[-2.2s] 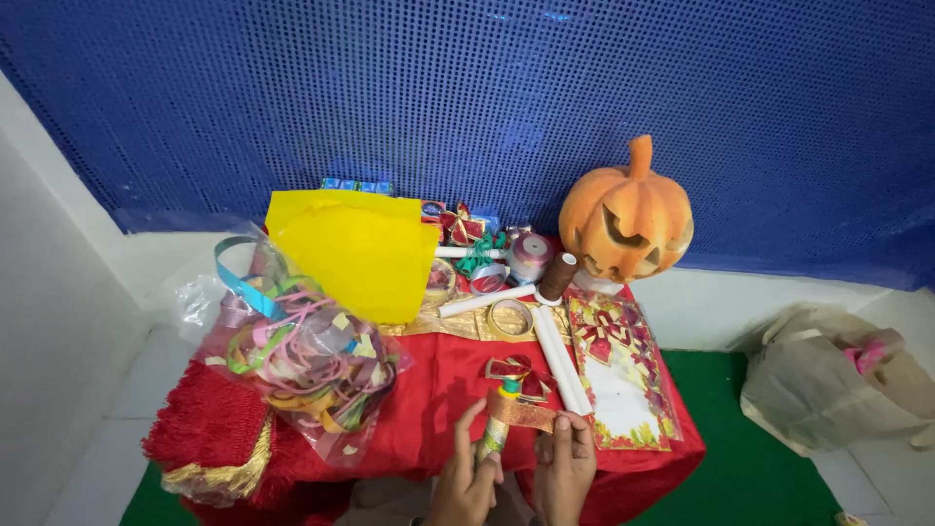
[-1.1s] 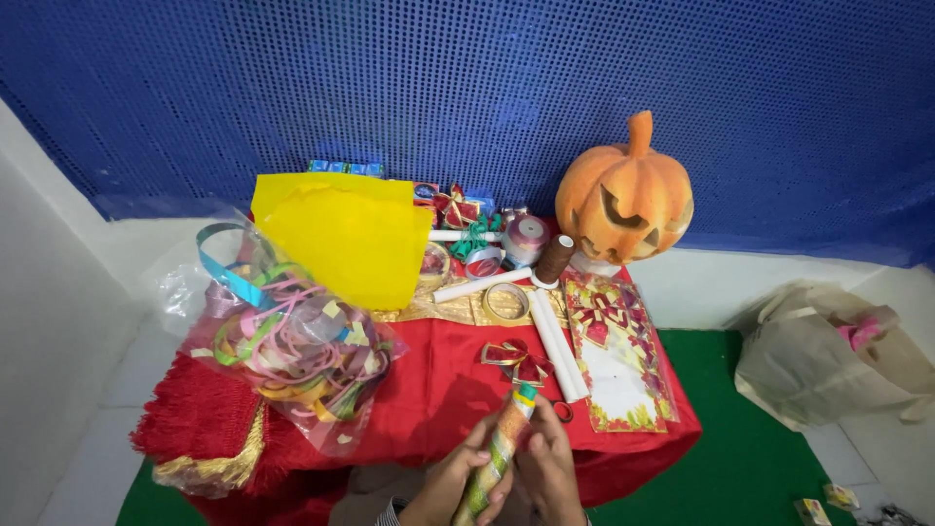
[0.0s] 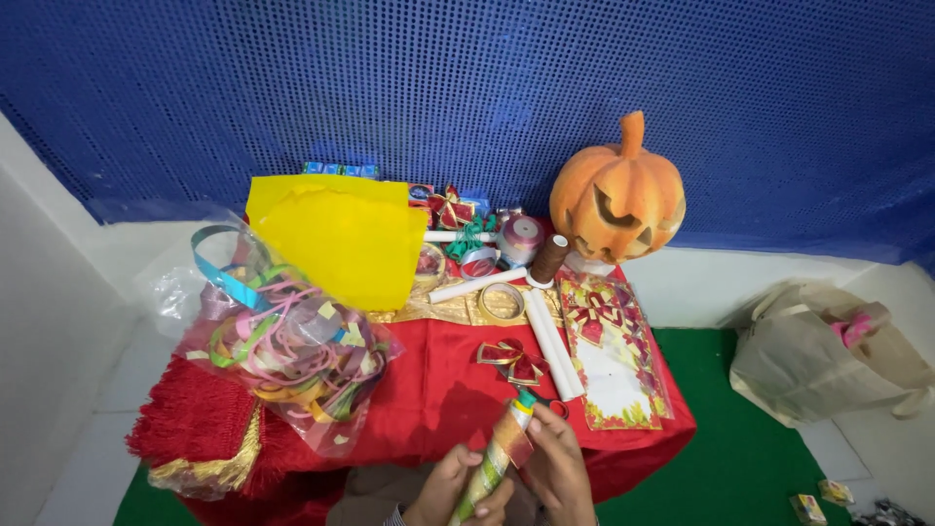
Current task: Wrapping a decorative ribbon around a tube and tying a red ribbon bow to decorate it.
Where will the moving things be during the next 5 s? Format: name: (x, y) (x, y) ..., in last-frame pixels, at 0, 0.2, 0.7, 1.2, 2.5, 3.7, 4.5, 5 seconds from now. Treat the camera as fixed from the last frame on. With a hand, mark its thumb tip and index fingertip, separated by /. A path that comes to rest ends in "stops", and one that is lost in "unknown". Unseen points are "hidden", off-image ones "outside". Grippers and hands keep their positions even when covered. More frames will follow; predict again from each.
green and gold striped tube: (492, 463) (491, 463) (447, 406) (425, 384) (427, 385) (447, 379) (478, 454) (482, 448)
glittery orange ribbon strip: (511, 440) (510, 441) hidden hidden (498, 433) (525, 415) (518, 428) (505, 425)
left hand: (482, 459)/(478, 504) (484, 456)/(509, 487) (429, 379)/(443, 358) (410, 370)/(419, 344) (404, 374)/(407, 342) (408, 372)/(427, 338) (456, 429)/(465, 408) (477, 429)/(495, 441)
right hand: (527, 420)/(509, 401) (529, 411)/(521, 412) (568, 393)/(567, 396) (492, 434)/(490, 424) (479, 438)/(502, 412) (503, 419)/(520, 397) (485, 437)/(503, 417) (481, 433)/(487, 416)

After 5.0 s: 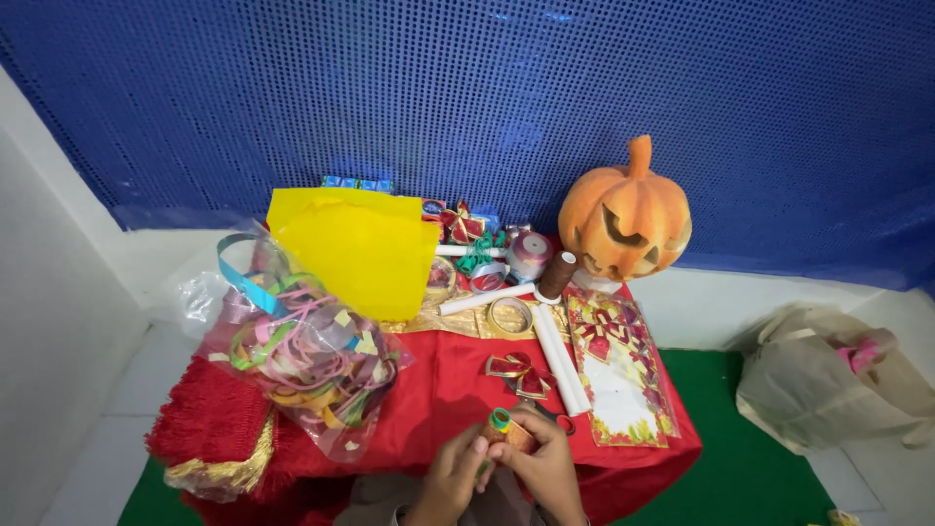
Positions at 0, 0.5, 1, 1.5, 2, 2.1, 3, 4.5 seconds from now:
green and gold striped tube: (488, 457) (477, 450) (474, 452) (473, 456) (471, 455) (464, 456) (455, 460) (452, 461)
glittery orange ribbon strip: (511, 435) (489, 425) (485, 426) (485, 426) (480, 426) (469, 421) (484, 416) (489, 413)
left hand: (483, 438)/(501, 452) (472, 430)/(492, 434) (475, 433)/(490, 449) (478, 435)/(486, 463) (475, 435)/(484, 458) (465, 431)/(479, 453) (461, 425)/(472, 453) (475, 416)/(472, 447)
right hand: (488, 442)/(494, 426) (483, 433)/(494, 421) (488, 427)/(491, 419) (492, 425)/(491, 422) (488, 427)/(489, 422) (491, 431)/(490, 417) (509, 414)/(505, 407) (568, 398)/(560, 404)

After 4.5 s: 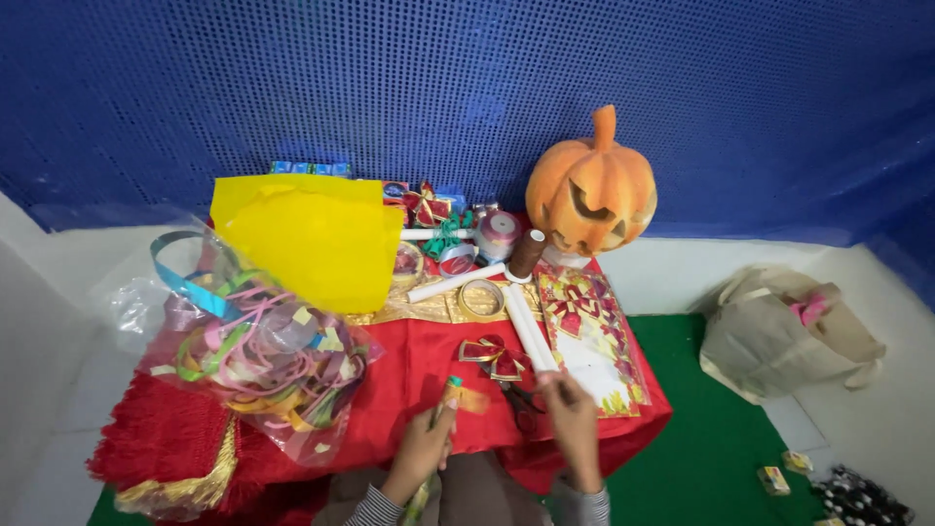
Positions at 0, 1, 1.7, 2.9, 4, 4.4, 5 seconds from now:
glittery orange ribbon strip: (467, 399) (445, 400) (448, 400) stops
right hand: (545, 377)/(537, 383) (575, 296)/(565, 299) (579, 282)/(570, 279) (612, 330)/(607, 329) (606, 340)/(600, 340) (607, 335)/(604, 337) (625, 334)/(621, 338)

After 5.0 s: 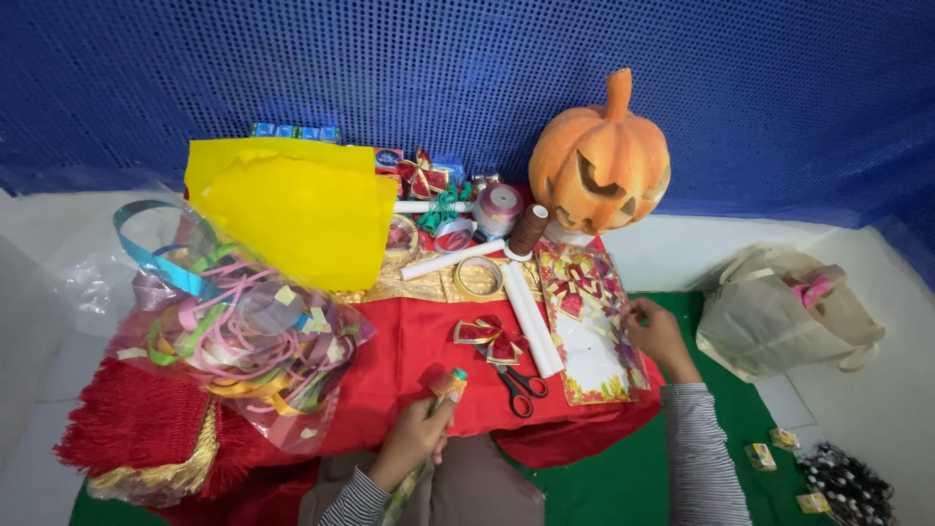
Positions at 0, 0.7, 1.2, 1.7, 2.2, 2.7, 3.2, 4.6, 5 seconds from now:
green and gold striped tube: (424, 443) (425, 440) (426, 442) (425, 442) (424, 442) (422, 443) (424, 445) (423, 447) (441, 458)
glittery orange ribbon strip: (447, 386) (447, 386) (447, 386) (448, 387) (447, 385) (448, 386) (448, 387) (449, 391) (461, 405)
small piece of cream tape: (628, 311) (487, 409) (473, 398) (477, 392) (470, 392) (459, 395) (457, 396) (449, 401) (458, 415)
left hand: (456, 394)/(448, 429) (456, 392)/(451, 426) (455, 392)/(450, 427) (455, 391)/(449, 427) (452, 390)/(449, 424) (453, 391)/(450, 426) (456, 393)/(451, 428) (451, 397)/(451, 434) (464, 409)/(463, 450)
right hand: (627, 316)/(623, 320) (491, 401)/(490, 402) (478, 390)/(478, 393) (484, 385)/(483, 385) (477, 388)/(476, 383) (467, 393)/(464, 387) (466, 393)/(462, 386) (460, 392)/(477, 351) (467, 401)/(493, 350)

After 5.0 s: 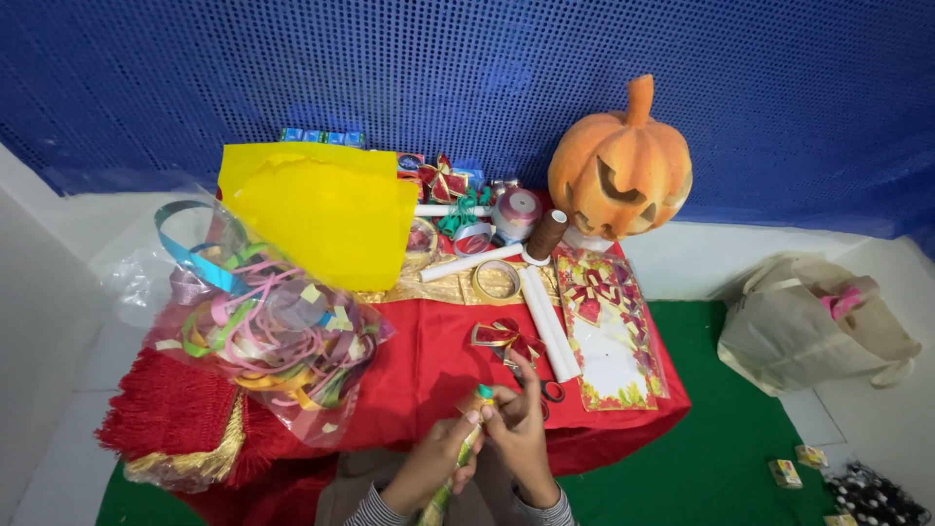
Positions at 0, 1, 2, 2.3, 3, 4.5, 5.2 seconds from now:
green and gold striped tube: (456, 457) (467, 461) (480, 475) (482, 475) (466, 466) (467, 453) (472, 448)
glittery orange ribbon strip: (476, 406) (483, 412) (491, 426) (493, 430) (511, 426) (504, 422) (493, 419)
small piece of cream tape: (473, 416) (483, 425) (504, 451) (503, 453) (488, 435) hidden hidden
left hand: (479, 410)/(477, 451) (485, 418)/(488, 457) (499, 441)/(492, 490) (494, 446)/(491, 493) (481, 427)/(481, 476) (485, 426)/(485, 454) (483, 436)/(480, 437)
right hand: (483, 402)/(509, 352) (502, 412)/(523, 364) (503, 429)/(493, 379) (493, 435)/(485, 413) (518, 434)/(522, 436) (516, 432)/(517, 445) (507, 425)/(503, 431)

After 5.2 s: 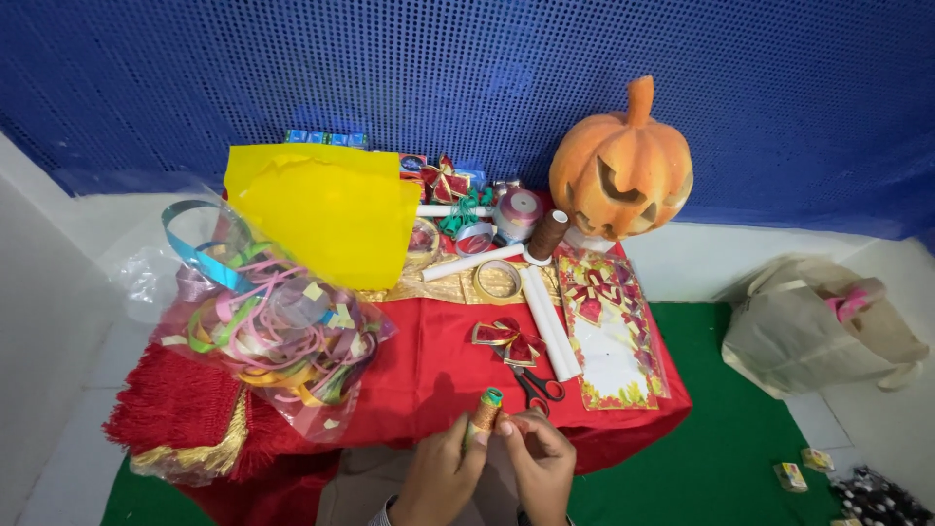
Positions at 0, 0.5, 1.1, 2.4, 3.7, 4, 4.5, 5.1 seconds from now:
left hand: (482, 434)/(479, 435) (482, 433)/(503, 441) (479, 426)/(481, 457) (483, 432)/(480, 446) (499, 439)/(483, 414) (500, 436)/(480, 407) stops
right hand: (505, 422)/(501, 428) (514, 425)/(511, 429) (524, 420)/(522, 430) (507, 436)/(506, 439) (506, 426)/(516, 424) (522, 439)/(509, 417) (502, 420)/(508, 421) (501, 418)/(530, 376)

